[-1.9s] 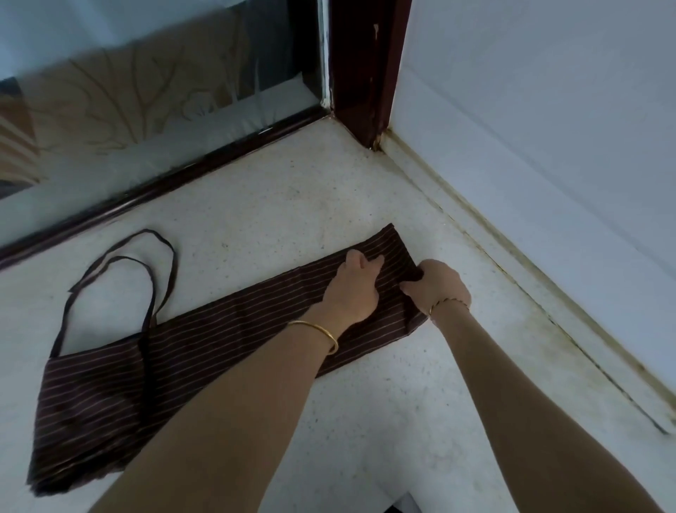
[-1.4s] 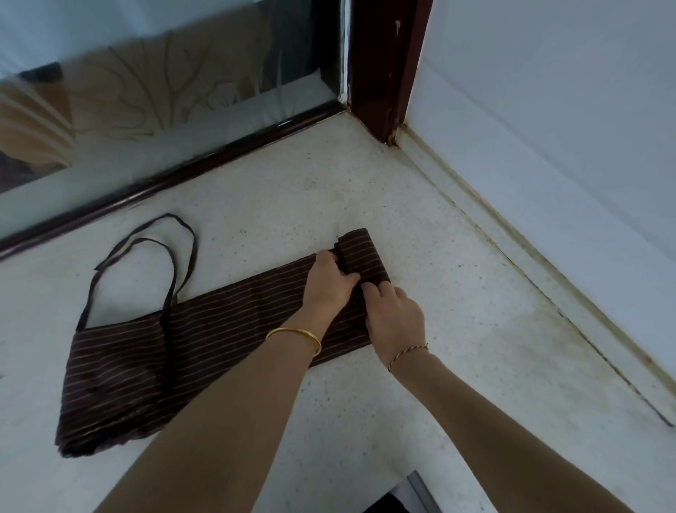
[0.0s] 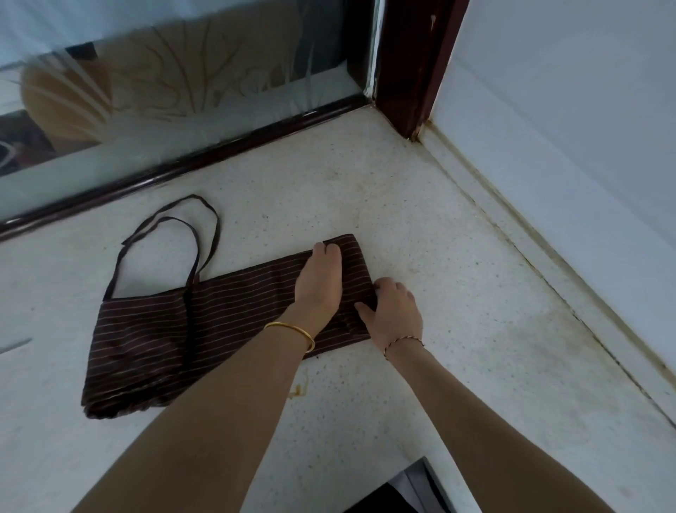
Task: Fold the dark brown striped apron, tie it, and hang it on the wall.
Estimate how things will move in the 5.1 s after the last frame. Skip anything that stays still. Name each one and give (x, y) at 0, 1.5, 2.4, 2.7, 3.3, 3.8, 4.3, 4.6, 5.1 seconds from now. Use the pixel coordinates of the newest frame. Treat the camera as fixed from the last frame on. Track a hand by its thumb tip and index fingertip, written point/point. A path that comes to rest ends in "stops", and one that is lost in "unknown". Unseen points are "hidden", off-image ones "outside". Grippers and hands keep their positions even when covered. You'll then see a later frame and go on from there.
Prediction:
dark brown striped apron: (227, 319) (183, 330) (146, 329) (139, 330) (224, 319) (252, 315) (248, 303) (251, 300) (258, 297)
left hand: (333, 265)/(336, 252) (257, 262)/(260, 271) (220, 289)/(208, 279) (192, 296)/(188, 289) (178, 333)/(209, 304) (211, 379)/(239, 334) (224, 344)/(231, 342) (240, 319)/(245, 321) (230, 308)/(226, 302)
right hand: (360, 296)/(375, 285) (269, 338)/(275, 308) (208, 327)/(226, 308) (196, 332)/(234, 303) (271, 300)/(261, 278) (285, 297)/(271, 285) (284, 324)/(269, 305) (242, 316)/(267, 326) (267, 316)/(275, 310)

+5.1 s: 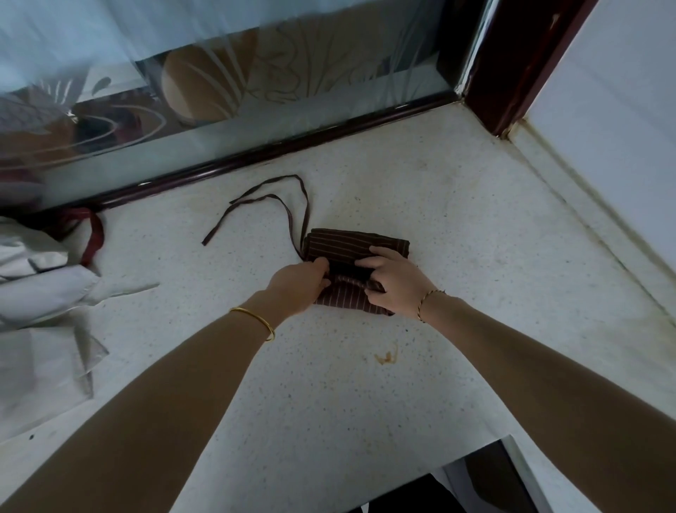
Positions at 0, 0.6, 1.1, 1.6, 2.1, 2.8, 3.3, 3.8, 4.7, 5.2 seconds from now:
dark brown striped apron: (353, 270) (353, 269) (357, 260) (354, 256) (351, 269) (367, 231) (324, 225) (304, 223) (273, 232) (307, 257)
left hand: (328, 277)/(321, 272) (327, 306)/(331, 290) (332, 276)/(333, 260) (329, 248)/(318, 244) (330, 257)/(322, 244) (264, 168)/(272, 169) (275, 212)/(299, 205) (295, 185)/(294, 172) (253, 194)/(262, 204) (288, 224)/(283, 251)
right hand: (363, 287)/(366, 284) (380, 293)/(372, 284) (376, 275)/(378, 265) (372, 246)/(382, 237) (347, 270)/(357, 263) (363, 219)/(353, 213) (320, 206)/(320, 202) (313, 212)/(306, 201) (304, 205)/(299, 220) (300, 231)/(321, 252)

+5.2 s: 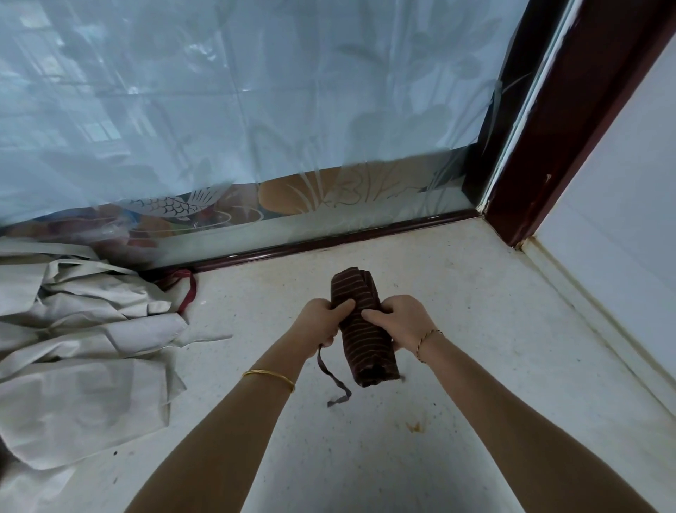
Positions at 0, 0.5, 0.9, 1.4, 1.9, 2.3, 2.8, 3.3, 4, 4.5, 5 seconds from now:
dark brown striped apron: (363, 328) (379, 376) (368, 391) (373, 342) (382, 346) (386, 342) (391, 345) (386, 373) (397, 311) (373, 413) (370, 438)
left hand: (352, 302)/(346, 321) (385, 350)/(375, 362) (347, 326)/(378, 327) (346, 361)/(356, 359) (359, 294)/(378, 268) (381, 315)/(391, 320) (362, 343)/(365, 342) (380, 348)/(373, 360) (371, 311)/(372, 320) (360, 430)/(368, 420) (372, 420)/(367, 434)
right hand: (361, 309)/(374, 326) (376, 353)/(387, 360) (364, 380)/(361, 371) (381, 335)/(373, 325) (383, 333)/(370, 332) (393, 328)/(372, 326) (389, 330)/(387, 335) (376, 353)/(373, 344) (384, 333)/(387, 337) (375, 379)/(382, 391) (366, 388)/(369, 399)

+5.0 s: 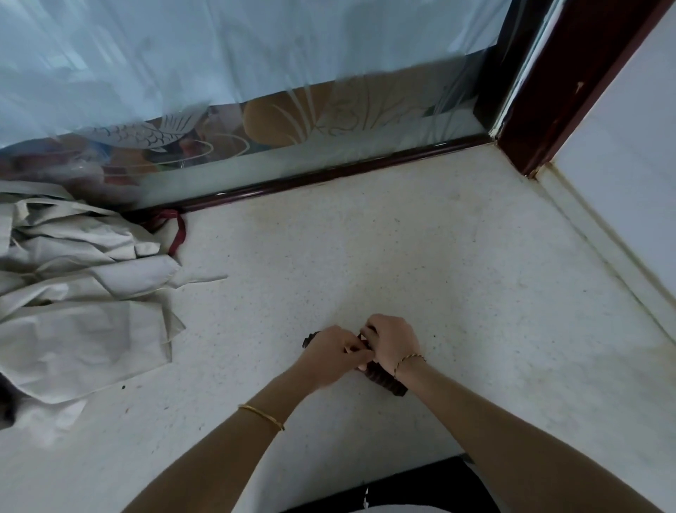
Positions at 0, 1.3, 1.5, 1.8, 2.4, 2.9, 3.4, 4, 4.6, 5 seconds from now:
dark brown striped apron: (370, 368) (357, 368) (354, 369) (351, 367) (359, 366) (356, 366) (341, 364) (349, 352) (338, 352) (338, 356)
left hand: (372, 352)/(367, 365) (361, 339)/(356, 340) (361, 341)/(361, 341) (354, 345)/(348, 342) (348, 335)/(344, 336) (343, 342)/(341, 332) (333, 339)/(337, 335) (324, 348)/(318, 356) (339, 337)/(342, 330) (340, 333)/(337, 337)
right hand: (365, 322)/(369, 333) (372, 318)/(357, 323) (370, 329)/(347, 333) (359, 329)/(348, 329) (354, 321)/(357, 330) (363, 326)/(350, 331) (341, 336)/(328, 330) (360, 330)/(368, 343) (347, 334)/(352, 342) (336, 318)/(342, 330)

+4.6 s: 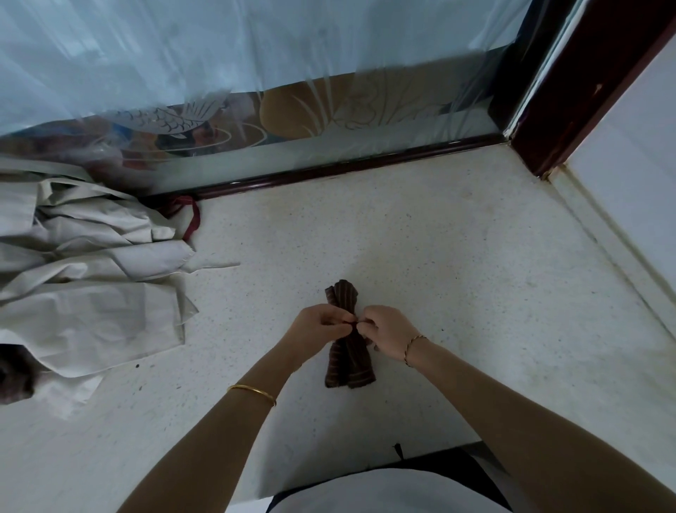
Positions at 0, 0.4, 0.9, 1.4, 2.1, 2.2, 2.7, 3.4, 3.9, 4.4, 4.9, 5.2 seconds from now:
dark brown striped apron: (349, 341) (349, 344) (354, 341) (366, 337) (364, 343) (364, 342) (359, 331) (362, 334) (360, 330) (357, 337) (377, 304) (443, 237)
left hand: (350, 326)/(353, 319) (351, 322)/(348, 325) (350, 318)/(349, 314) (354, 320)/(347, 315) (363, 302)/(370, 293) (361, 298)/(370, 291) (363, 313)/(358, 302) (363, 295)/(369, 298) (363, 301)/(363, 304) (347, 320)/(346, 323) (366, 308)/(360, 289) (413, 234)/(429, 220)
right hand: (358, 324)/(362, 332) (349, 307)/(354, 319) (358, 308)/(358, 316) (359, 324)/(364, 325) (371, 308)/(370, 312) (372, 307)/(374, 312) (366, 300)/(360, 298) (371, 301)/(364, 301) (372, 307)/(370, 303) (374, 319)/(377, 317) (419, 274)/(407, 263) (496, 207)/(487, 196)

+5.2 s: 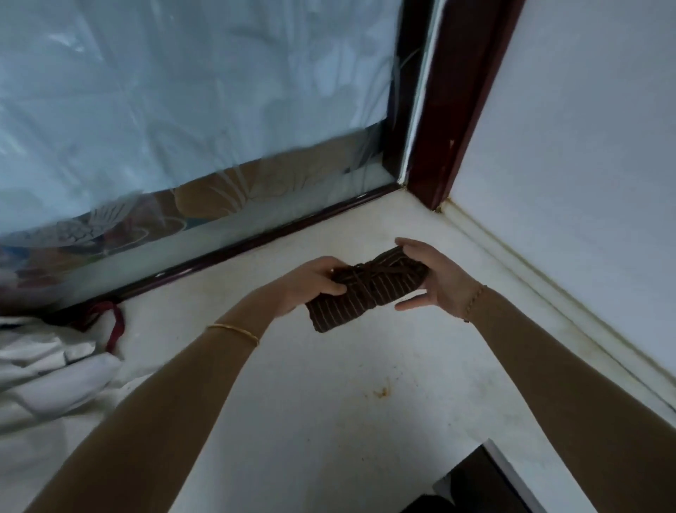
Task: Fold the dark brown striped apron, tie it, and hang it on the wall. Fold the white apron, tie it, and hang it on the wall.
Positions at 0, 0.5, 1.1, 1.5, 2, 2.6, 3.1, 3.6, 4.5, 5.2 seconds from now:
dark brown striped apron: (368, 288) (510, 141) outside outside outside outside outside outside hidden hidden
left hand: (341, 291)/(352, 276) (506, 114)/(478, 128) outside outside outside outside outside outside (248, 265)/(256, 248) outside
right hand: (400, 254)/(393, 245) (541, 136)/(526, 131) outside outside outside outside outside outside (292, 202)/(290, 190) (171, 347)/(173, 335)

